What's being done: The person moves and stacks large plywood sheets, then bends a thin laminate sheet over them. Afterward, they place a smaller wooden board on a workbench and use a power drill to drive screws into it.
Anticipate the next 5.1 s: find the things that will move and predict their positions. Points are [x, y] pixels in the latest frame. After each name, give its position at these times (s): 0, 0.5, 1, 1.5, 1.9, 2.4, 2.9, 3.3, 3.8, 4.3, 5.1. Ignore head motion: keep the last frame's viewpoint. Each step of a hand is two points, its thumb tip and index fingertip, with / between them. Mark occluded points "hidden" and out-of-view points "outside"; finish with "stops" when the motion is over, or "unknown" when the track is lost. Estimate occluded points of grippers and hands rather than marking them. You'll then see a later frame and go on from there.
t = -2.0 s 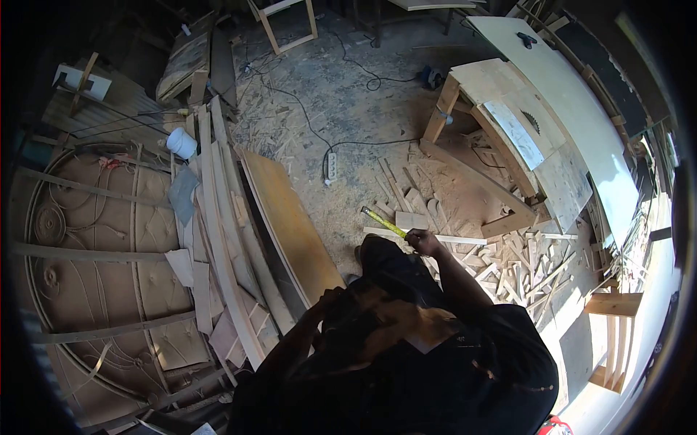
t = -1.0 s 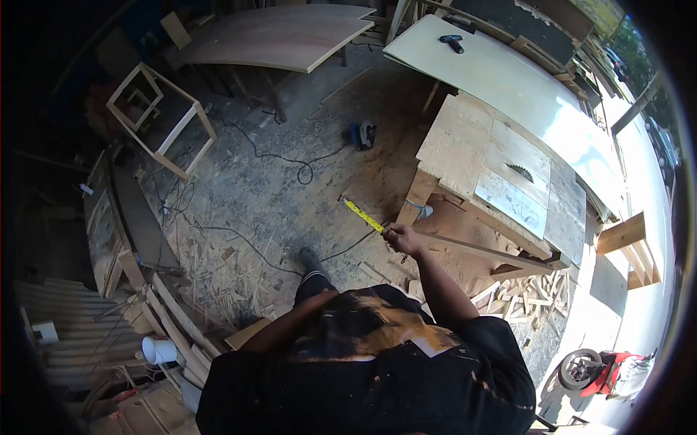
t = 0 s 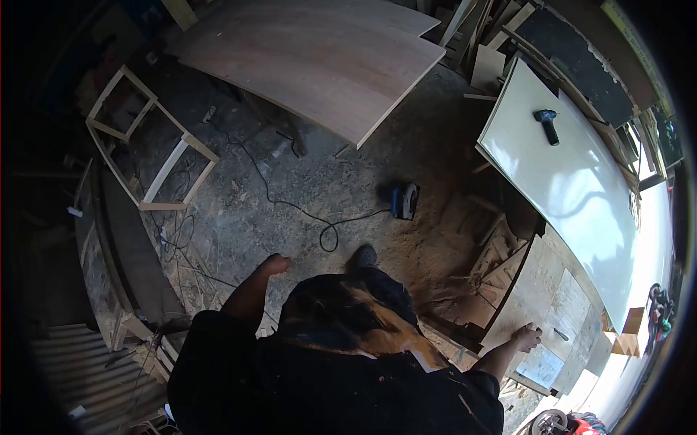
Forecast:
thick reddish-brown plywood board: [310, 67] [310, 67] [289, 62] [281, 54] [292, 45] [281, 45] [256, 65] [261, 83] [257, 67] [294, 26] outside
left hand: [291, 261]/[285, 270] [336, 210]/[330, 220] [258, 169]/[260, 181] [247, 131]/[245, 142] [239, 79]/[246, 93] [235, 76]/[238, 80] [203, 92]/[207, 97] [185, 96]/[190, 100] [175, 65]/[178, 68] [185, 2]/[189, 6] outside
right hand: [532, 324]/[538, 330] [390, 168]/[398, 162] [364, 122]/[365, 132] [367, 119]/[367, 130] [370, 120]/[369, 128] [358, 122]/[357, 131] [326, 156]/[315, 168] [347, 189]/[364, 182] [351, 147]/[363, 136] [425, 48]/[439, 33] outside

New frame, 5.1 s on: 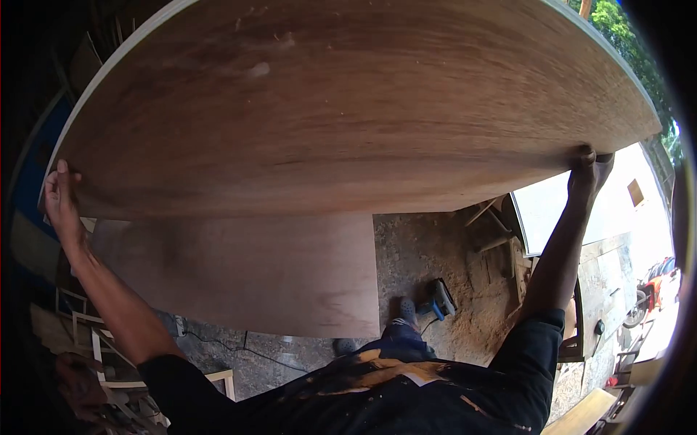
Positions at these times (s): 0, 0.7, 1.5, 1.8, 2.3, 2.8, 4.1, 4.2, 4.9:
thick reddish-brown plywood board: [348, 109] [372, 107] [360, 115] [362, 93] [356, 94] [335, 91] [264, 148] [255, 147] [219, 124]
left hand: [63, 162]/[66, 173] [292, 142]/[260, 127] [401, 243]/[397, 244] [408, 217]/[420, 222] [410, 223]/[422, 219] [408, 212]/[412, 208] [322, 250]/[327, 255] [304, 249]/[310, 255] [246, 168]/[245, 177]
right hand: [589, 153]/[595, 126] [550, 58]/[549, 53] [550, 54]/[542, 40] [545, 45]/[538, 41] [511, 34]/[508, 28] [450, 27]/[444, 27] [382, 102]/[377, 105] [368, 101]/[363, 105] [261, 21]/[260, 23]

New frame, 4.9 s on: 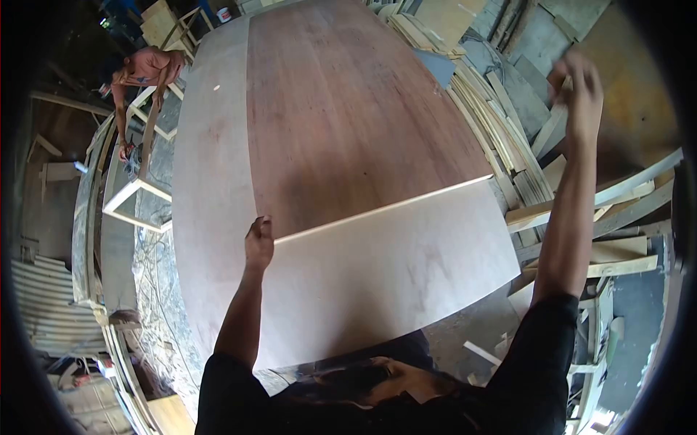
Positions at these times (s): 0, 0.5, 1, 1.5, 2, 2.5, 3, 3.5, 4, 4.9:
thick reddish-brown plywood board: [343, 109] [401, 211] stops
left hand: [267, 220]/[268, 217] [363, 336]/[374, 338] [335, 373]/[347, 362] outside outside outside outside outside outside [489, 434]/[484, 432]
right hand: [570, 62]/[565, 62] [449, 60]/[436, 68] unknown

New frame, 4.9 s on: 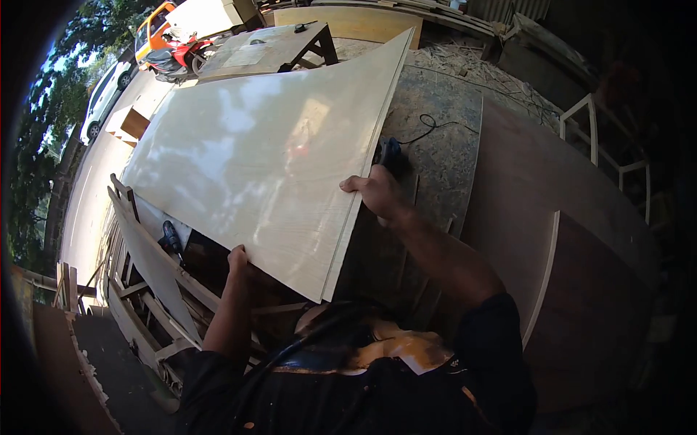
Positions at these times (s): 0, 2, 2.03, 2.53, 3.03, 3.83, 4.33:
thin glossy cream laminate sheets: [267, 158] [370, 211] [370, 211] [392, 231] [438, 242] [452, 279] [476, 289]
right hand: [348, 184]/[347, 182] [531, 287]/[539, 276] [530, 284]/[539, 274] [548, 270]/[565, 265] [595, 313]/[603, 306] [576, 360]/[576, 360] [572, 366]/[582, 360]

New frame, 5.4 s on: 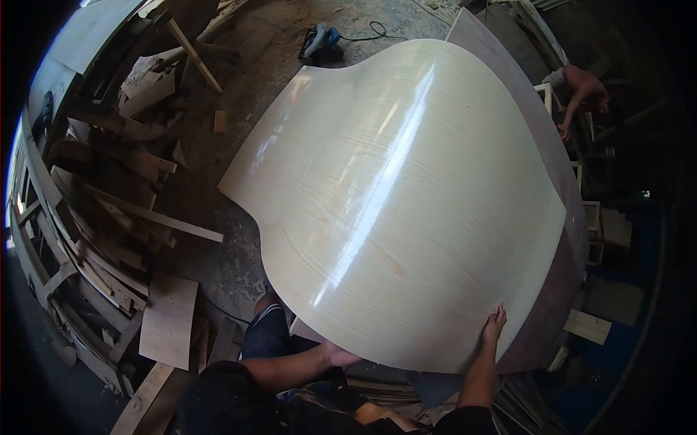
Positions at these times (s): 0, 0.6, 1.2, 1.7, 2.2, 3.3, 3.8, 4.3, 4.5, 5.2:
thin glossy cream laminate sheets: [397, 207] [383, 196] [396, 176] [409, 194] [484, 264] [551, 352] [575, 358] [564, 357] [564, 357] [534, 330]
right hand: [494, 312]/[502, 303] [485, 320]/[493, 314] [412, 349]/[407, 345] [428, 351]/[426, 343] [465, 367]/[467, 361] [499, 369]/[497, 369] outside [414, 429]/[413, 429] [452, 411]/[455, 411] [467, 387]/[465, 384]

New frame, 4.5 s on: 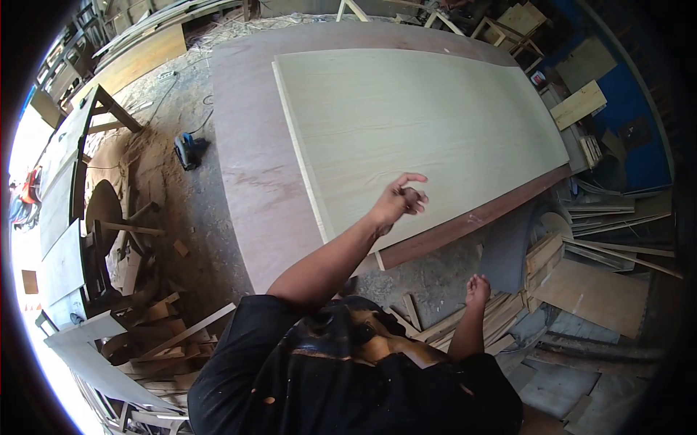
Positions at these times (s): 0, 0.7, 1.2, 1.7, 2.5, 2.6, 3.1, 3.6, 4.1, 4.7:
thin glossy cream laminate sheets: [425, 136] [421, 153] [435, 157] [413, 169] [456, 134] stops
left hand: [416, 200]/[422, 185] [345, 209]/[342, 205] [343, 253]/[341, 246] [276, 239]/[279, 235] [316, 239]/[313, 233] [313, 244]/[311, 239] [225, 287]/[226, 284] [201, 290]/[203, 286] [242, 300]/[243, 288] [261, 312]/[271, 301]
right hand: [476, 278]/[482, 276] [430, 247]/[431, 247] [436, 239]/[433, 235] [383, 251]/[384, 248] [476, 261]/[481, 261] [462, 243]/[466, 242] [300, 232]/[298, 225] [264, 296]/[262, 289] [315, 298]/[320, 281] [303, 305]/[312, 279]

